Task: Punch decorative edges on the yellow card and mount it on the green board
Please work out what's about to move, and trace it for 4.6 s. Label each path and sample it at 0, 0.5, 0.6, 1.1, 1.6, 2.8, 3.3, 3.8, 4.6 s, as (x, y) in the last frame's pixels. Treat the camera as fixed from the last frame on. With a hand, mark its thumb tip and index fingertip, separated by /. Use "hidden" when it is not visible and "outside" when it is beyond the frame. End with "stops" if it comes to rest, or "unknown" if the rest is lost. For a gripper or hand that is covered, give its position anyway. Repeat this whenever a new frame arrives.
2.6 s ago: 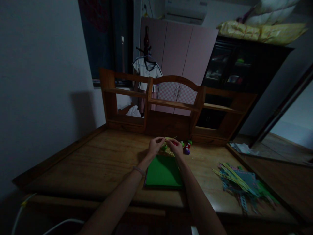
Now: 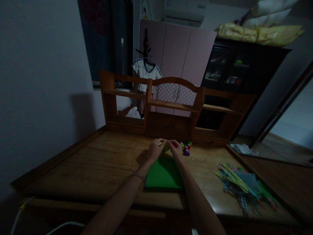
yellow card: (162, 143) (162, 142) (163, 142) (169, 137) (169, 139) (161, 138) (161, 136) stops
red craft punch: hidden hidden hidden hidden hidden (176, 147) (174, 142) (170, 144) (168, 147)
left hand: (166, 141)/(166, 142) (162, 139)/(162, 140) (163, 140)/(164, 141) (157, 136)/(157, 133) (168, 143)/(168, 144) (162, 140)/(162, 140) (161, 140)/(162, 142) (160, 140)/(161, 142) (162, 140)/(161, 145)
right hand: (169, 142)/(168, 143) (170, 140)/(168, 140) (171, 140)/(167, 141) (173, 139)/(170, 138) (171, 139)/(168, 139) (179, 137)/(175, 145) (172, 139)/(169, 141) (175, 137)/(169, 146) (169, 139)/(167, 150)

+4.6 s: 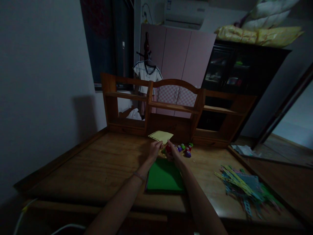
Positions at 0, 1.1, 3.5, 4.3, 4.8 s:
yellow card: (161, 136) (153, 136) (145, 139) (153, 133) (159, 134)
red craft punch: (169, 149) (165, 150) (163, 156) stops
left hand: (163, 142)/(162, 147) (162, 140)/(162, 144) (149, 137)/(153, 144) (158, 137)/(160, 145) (167, 143)/(165, 148)
right hand: (170, 141)/(168, 152) (163, 149)/(164, 149) (215, 135)/(215, 129) (176, 151)/(177, 149) (180, 150)/(179, 146)

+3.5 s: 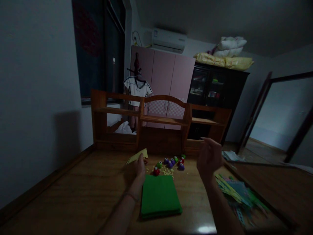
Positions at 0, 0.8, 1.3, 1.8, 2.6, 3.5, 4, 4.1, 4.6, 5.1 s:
yellow card: (138, 156) (145, 148) (152, 149) (153, 150) (157, 151) (160, 152) stops
purple craft punch: (171, 164) (171, 164) (175, 162) (176, 160) (170, 163) (169, 168) stops
left hand: (142, 153)/(147, 160) (151, 152)/(153, 160) (161, 157)/(159, 163) (158, 156)/(159, 158) (163, 160)/(163, 158) (165, 162)/(165, 159) stops
right hand: (203, 148)/(203, 143) (170, 165)/(171, 163) (174, 164)/(172, 160) (173, 158)/(172, 157) (171, 161)/(169, 164) (169, 163)/(166, 167) unknown

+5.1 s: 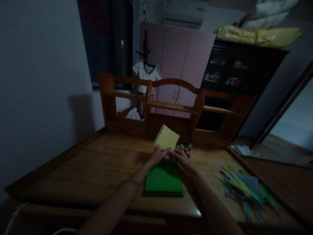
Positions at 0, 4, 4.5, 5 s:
yellow card: (167, 138) hidden hidden (159, 139)
purple craft punch: (172, 154) (182, 150) stops
right hand: (171, 152)/(169, 153) (184, 143)/(181, 150) unknown

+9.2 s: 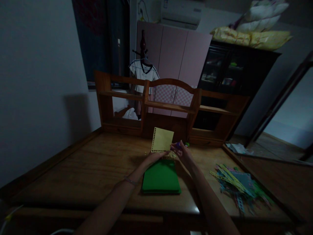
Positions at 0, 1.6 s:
yellow card: (162, 140) (153, 134)
left hand: (170, 152)/(169, 148) (157, 140)/(157, 147)

